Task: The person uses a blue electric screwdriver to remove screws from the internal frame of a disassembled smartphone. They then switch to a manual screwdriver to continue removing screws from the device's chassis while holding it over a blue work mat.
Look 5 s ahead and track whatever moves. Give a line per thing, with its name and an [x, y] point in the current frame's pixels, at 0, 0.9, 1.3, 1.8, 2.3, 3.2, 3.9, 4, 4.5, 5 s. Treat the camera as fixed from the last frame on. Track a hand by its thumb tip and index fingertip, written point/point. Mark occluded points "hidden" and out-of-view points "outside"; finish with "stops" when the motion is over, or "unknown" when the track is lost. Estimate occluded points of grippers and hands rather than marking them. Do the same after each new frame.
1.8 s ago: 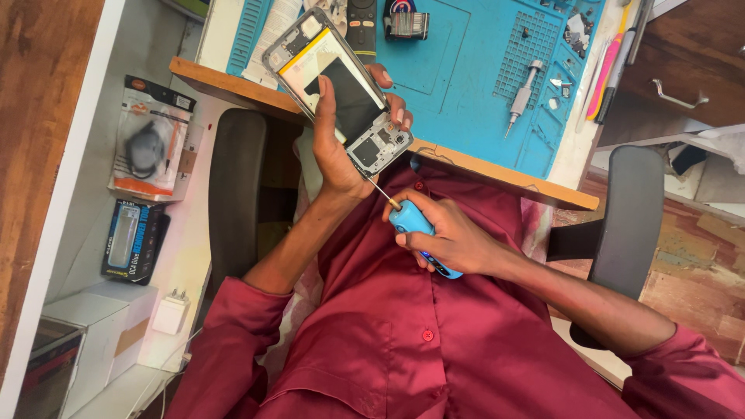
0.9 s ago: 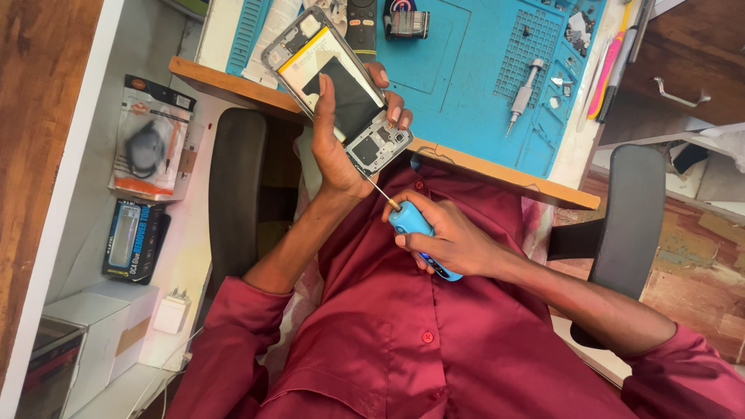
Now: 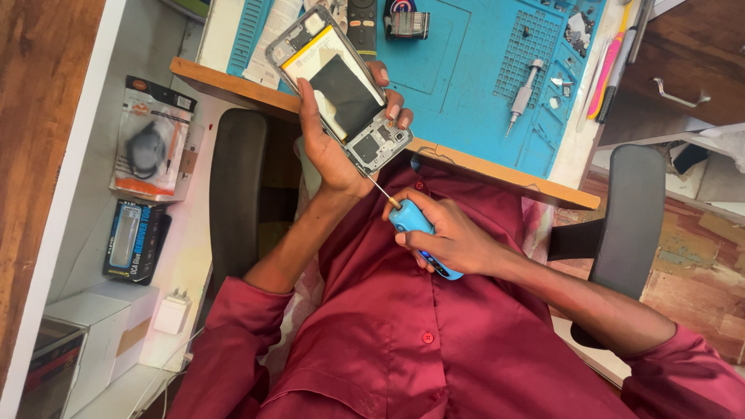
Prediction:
disassembled smartphone: [339, 91] [338, 88] [334, 87] [335, 86] [332, 81] [391, 125] stops
left hand: [295, 82]/[368, 69] [313, 72]/[370, 76] [304, 73]/[358, 69] [307, 67]/[358, 55] [305, 60]/[360, 62] [385, 84]/[425, 119] stops
right hand: [399, 237]/[389, 220] [401, 238]/[391, 224] [401, 240]/[390, 224] [400, 241]/[390, 225] [403, 248]/[393, 230] [405, 245]/[395, 223] [408, 249]/[398, 229] [408, 248]/[398, 228] [415, 253]/[400, 235] [404, 245]/[394, 226]

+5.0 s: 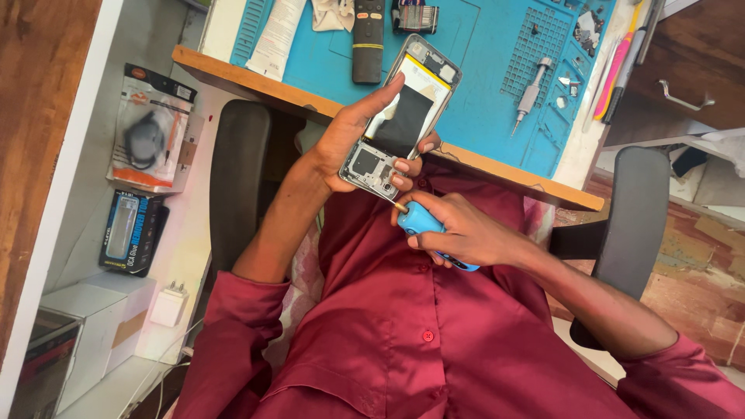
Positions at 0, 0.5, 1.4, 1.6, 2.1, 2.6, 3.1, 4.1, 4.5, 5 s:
disassembled smartphone: [400, 116] [398, 116] [316, 73] [313, 80] [300, 86] [307, 94] [322, 130] [351, 146] [353, 141] [375, 135]
blue electric screwdriver: [432, 232] [430, 233] [426, 229] [423, 231] [419, 234] [429, 224] [438, 220] [443, 220] [444, 220] [477, 189]
left hand: [395, 76]/[433, 113] [394, 73]/[430, 111] [329, 63]/[348, 46] [356, 81]/[324, 22] [343, 76]/[308, 32] [374, 100]/[303, 38] [423, 124]/[357, 77] [419, 118]/[359, 105] [420, 121]/[359, 100] [434, 139]/[370, 95]
right hand: [408, 241]/[398, 222] [409, 245]/[397, 227] [402, 228]/[395, 209] [401, 225]/[393, 207] [399, 233]/[389, 214] [407, 219]/[402, 200] [417, 211]/[412, 190] [424, 209]/[416, 188] [424, 210]/[416, 190] [457, 173]/[456, 148]

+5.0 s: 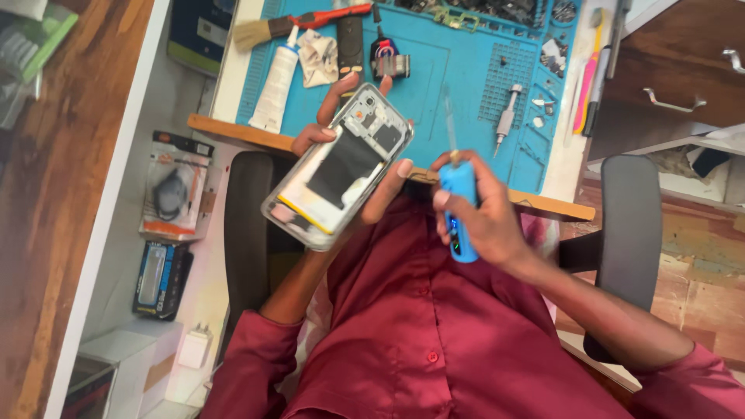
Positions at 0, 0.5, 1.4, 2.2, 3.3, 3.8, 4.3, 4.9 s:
disassembled smartphone: [338, 166] [419, 138] [449, 93] [459, 103] stops
blue electric screwdriver: [459, 206] [497, 140] [495, 59] [472, 206] [444, 243] [476, 249] [463, 257] [494, 260]
left hand: [407, 164]/[342, 132] [470, 191]/[419, 91] [430, 155]/[437, 121] [445, 126]/[455, 110] [428, 163]/[449, 159] [446, 164]/[465, 157] [424, 178]/[449, 166] [458, 174]/[482, 178]
right hand: [438, 192]/[436, 170] [466, 126]/[487, 96] [466, 67]/[494, 36] [468, 154]/[445, 157] [437, 202]/[433, 201] [468, 190]/[459, 223] [448, 207]/[442, 244] [483, 206]/[485, 243]

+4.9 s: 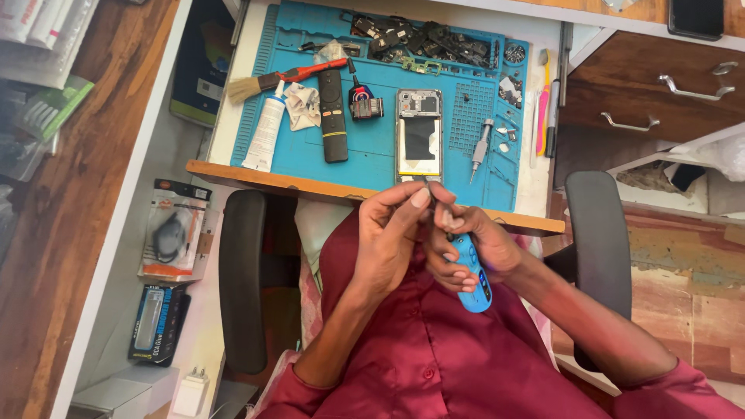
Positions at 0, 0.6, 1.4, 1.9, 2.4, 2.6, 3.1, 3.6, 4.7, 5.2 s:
blue electric screwdriver: [468, 268] [452, 274] [440, 251] [422, 260] [424, 254] [446, 241] [467, 245] [435, 210] [524, 89] hidden
left hand: [419, 193]/[440, 194] [392, 196]/[414, 197] [405, 184]/[422, 175] [376, 191]/[395, 192] [347, 184]/[366, 178] [318, 169]/[341, 162] [501, 167]/[511, 199] [642, 214]/[676, 169] [391, 157]/[394, 148] [405, 157]/[391, 167]
right hand: [450, 221]/[459, 255] [431, 231]/[430, 262] [422, 218]/[406, 223] [406, 229]/[394, 235] [405, 235]/[389, 233] [434, 201]/[412, 209] [471, 196]/[468, 159] [424, 163]/[409, 178] [498, 71]/[507, 48] [462, 15]/[485, 24]

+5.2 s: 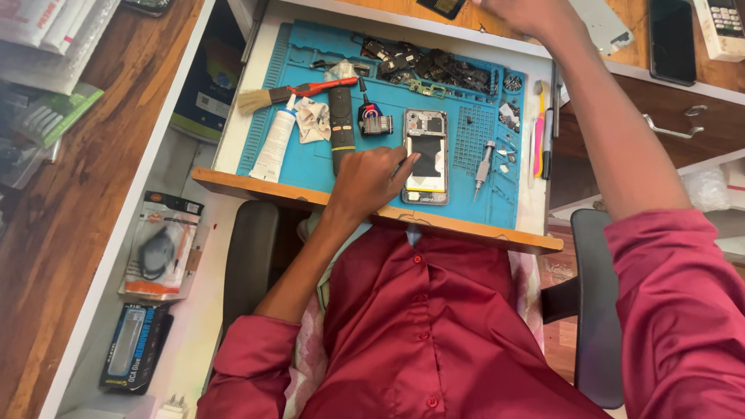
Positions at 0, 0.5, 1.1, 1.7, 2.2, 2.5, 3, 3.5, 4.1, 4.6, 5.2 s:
silver manual screwdriver: [484, 168] [484, 168] [469, 146] [661, 31] [639, 57] [622, 95] [604, 130] [560, 150] [511, 171] [512, 168] [533, 93]
gray phone back cover: [602, 22] [602, 22] [602, 22] [602, 22] [617, 11] [620, 26] [605, 52] [514, 103] [476, 114] stops
left hand: [417, 157]/[400, 166] [419, 168]/[413, 119] [414, 157]/[410, 115] [416, 158]/[412, 119] [412, 154]/[408, 119] [417, 149]/[419, 126] [447, 157]/[454, 143] [424, 145]/[425, 132] [418, 152]/[420, 139] [419, 154]/[419, 141] [427, 163]/[425, 152]

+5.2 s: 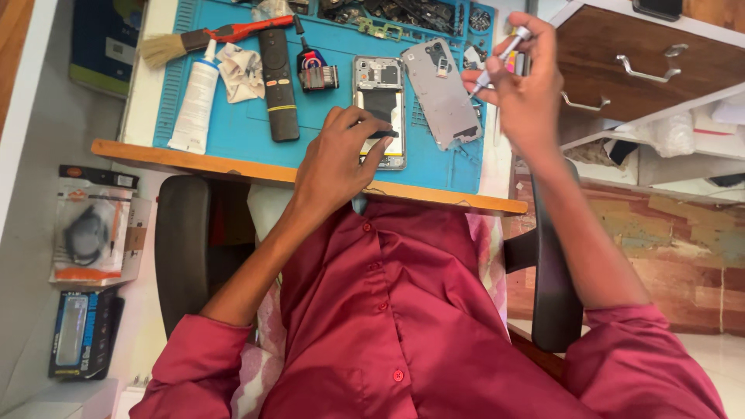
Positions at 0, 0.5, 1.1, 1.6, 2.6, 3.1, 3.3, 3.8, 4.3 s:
silver manual screwdriver: [498, 61] [490, 68] [459, 65] [455, 52] [427, 73] [431, 72] [431, 72] [434, 69] [444, 52]
left hand: [389, 142]/[386, 130] [385, 134]/[383, 118] [387, 123]/[386, 95] [387, 127]/[385, 95] [395, 115]/[386, 106] [388, 114]/[388, 106] [389, 114]/[387, 107] [387, 113]/[384, 104] [383, 120]/[386, 98]
right hand: [491, 63]/[514, 20] [481, 67]/[507, 29] [449, 70]/[469, 20] [444, 55]/[466, 12] [425, 74]/[446, 31] [425, 76]/[450, 30] [426, 75]/[452, 30] [430, 73]/[460, 25] [435, 51]/[462, 11]

